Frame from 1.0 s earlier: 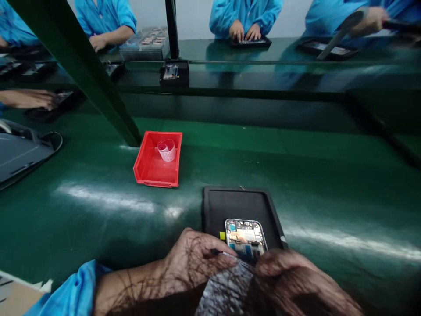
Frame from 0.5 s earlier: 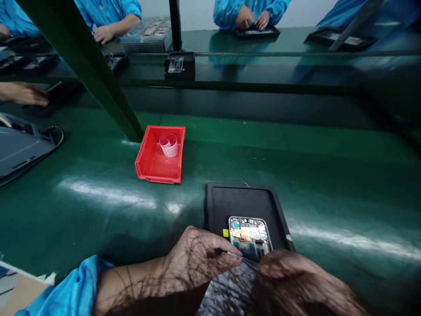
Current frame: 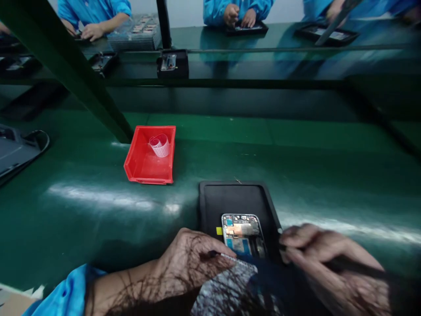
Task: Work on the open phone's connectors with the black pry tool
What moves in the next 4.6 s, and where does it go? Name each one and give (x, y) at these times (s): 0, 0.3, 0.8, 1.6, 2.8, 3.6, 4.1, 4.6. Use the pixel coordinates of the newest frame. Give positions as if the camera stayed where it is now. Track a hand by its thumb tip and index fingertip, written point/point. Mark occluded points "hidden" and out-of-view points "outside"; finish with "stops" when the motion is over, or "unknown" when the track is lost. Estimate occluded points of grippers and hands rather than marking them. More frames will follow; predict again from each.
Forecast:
black pry tool: (349, 267) (331, 243) (329, 245) (334, 261) hidden hidden (322, 229) (315, 227)
blue film sheet with small stickers: (240, 283) (254, 277) (253, 274) (253, 272) (235, 293) (232, 293) (256, 286) (256, 284)
left hand: (233, 267)/(236, 260) (232, 264)/(240, 259) (227, 262)/(242, 257) (229, 262)/(245, 257) (233, 277)/(243, 269) (232, 278)/(243, 269) (233, 274)/(247, 270) (233, 274)/(248, 271)
right hand: (290, 259)/(302, 267) (284, 232)/(297, 244) (279, 232)/(290, 242) (279, 242)/(290, 251) unknown

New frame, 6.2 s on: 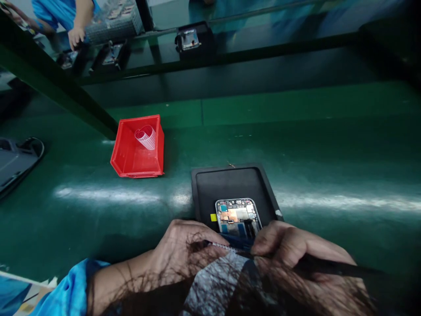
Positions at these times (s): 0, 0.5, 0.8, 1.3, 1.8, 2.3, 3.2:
black pry tool: (319, 265) (329, 240) (321, 266) (340, 262) (359, 258) (330, 226) (326, 223)
blue film sheet with small stickers: (225, 272) (232, 271) (227, 270) (225, 271) (234, 271) (242, 262) (242, 260)
right hand: (270, 265)/(283, 280) (280, 242)/(299, 250) (271, 271)/(291, 286) unknown

